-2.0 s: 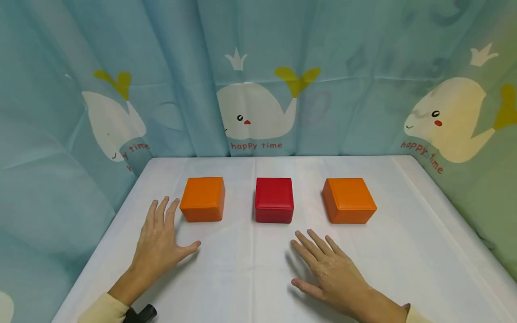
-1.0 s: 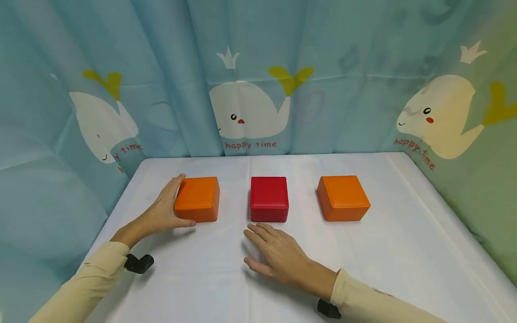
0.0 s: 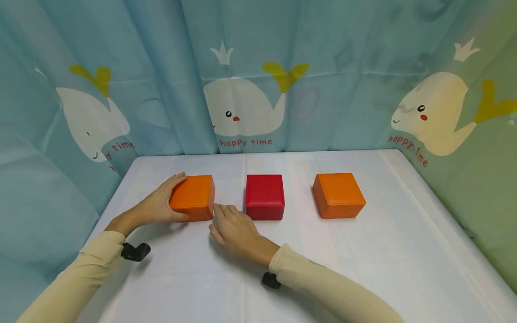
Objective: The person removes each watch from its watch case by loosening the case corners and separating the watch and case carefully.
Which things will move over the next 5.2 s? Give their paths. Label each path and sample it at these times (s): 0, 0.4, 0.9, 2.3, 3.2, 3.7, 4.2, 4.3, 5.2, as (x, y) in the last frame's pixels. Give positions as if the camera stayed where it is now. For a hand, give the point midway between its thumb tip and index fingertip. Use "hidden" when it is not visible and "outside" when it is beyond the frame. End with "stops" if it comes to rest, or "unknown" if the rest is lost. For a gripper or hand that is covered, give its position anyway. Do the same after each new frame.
orange hinged watch box: (193, 198) (193, 198) (192, 198) (193, 195) (193, 191) (194, 186) stops
left hand: (187, 197) (187, 197) (187, 197) (185, 186) (182, 168) (183, 158) (173, 158) (165, 156) (184, 189)

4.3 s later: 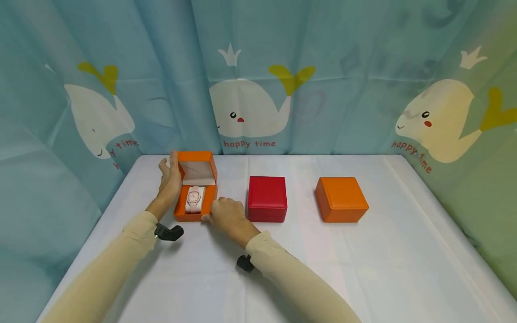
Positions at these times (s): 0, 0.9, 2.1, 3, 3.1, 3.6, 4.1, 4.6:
pink wristwatch: (193, 197) (193, 197) (194, 196) (188, 196) (188, 195) (186, 195) (187, 207) (196, 225)
white watch cushion: (198, 200) (198, 200) (199, 197) (194, 190) (194, 189) (192, 188) (193, 203) (202, 222)
left hand: (169, 155) (187, 188) (194, 198) (190, 193) (189, 191) (186, 189) (189, 204) (197, 223)
right hand: (209, 220) (210, 217) (210, 208) (210, 211) (210, 212) (206, 209) (199, 211) (206, 221)

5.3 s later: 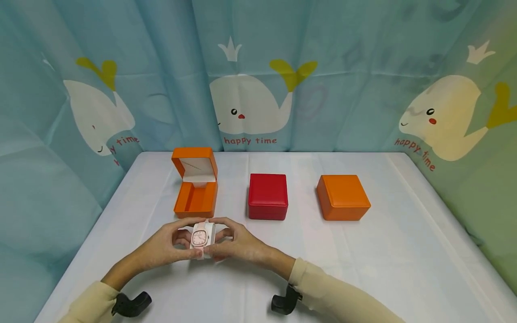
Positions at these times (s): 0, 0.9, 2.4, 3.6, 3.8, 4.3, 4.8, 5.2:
white watch cushion: (206, 236) (207, 239) (208, 243) (209, 245) stops
left hand: (203, 237) (207, 244) (207, 247) (208, 241) (207, 236) stops

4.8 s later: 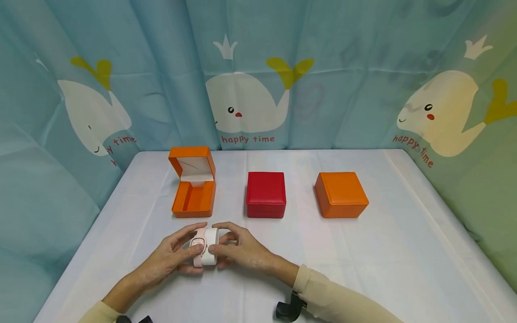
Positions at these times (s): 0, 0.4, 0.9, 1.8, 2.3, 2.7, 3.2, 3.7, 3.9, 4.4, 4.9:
pink wristwatch: (198, 244) (198, 244) (198, 244) (199, 245) (199, 242) (193, 241) (195, 243) (192, 245) (190, 247) (188, 256) (186, 258)
left hand: (203, 236) (203, 237) (202, 235) (204, 237) (205, 234) (197, 232) (196, 235) (195, 236) (195, 236) (196, 248) (195, 251)

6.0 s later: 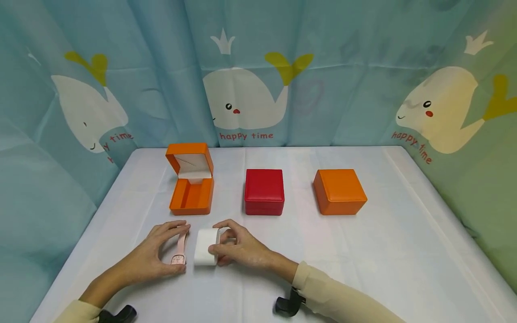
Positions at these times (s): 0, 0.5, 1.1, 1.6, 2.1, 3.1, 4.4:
white watch cushion: (206, 247) (198, 240) (189, 232) (186, 219) (183, 201) (187, 194) (190, 193)
left hand: (189, 249) (197, 248) (188, 238) (184, 224) (180, 206) (185, 196) (190, 195)
right hand: (211, 241) (203, 234) (199, 220) (203, 214) (203, 200) stops

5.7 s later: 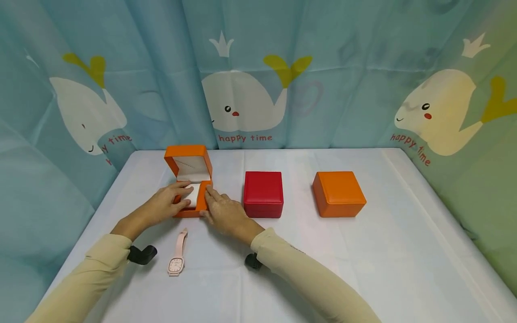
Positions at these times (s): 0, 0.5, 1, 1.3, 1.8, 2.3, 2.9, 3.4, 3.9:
left hand: (191, 196) (190, 196) (184, 176) (182, 151) (191, 141) (199, 150) (196, 156) (196, 162) (194, 168)

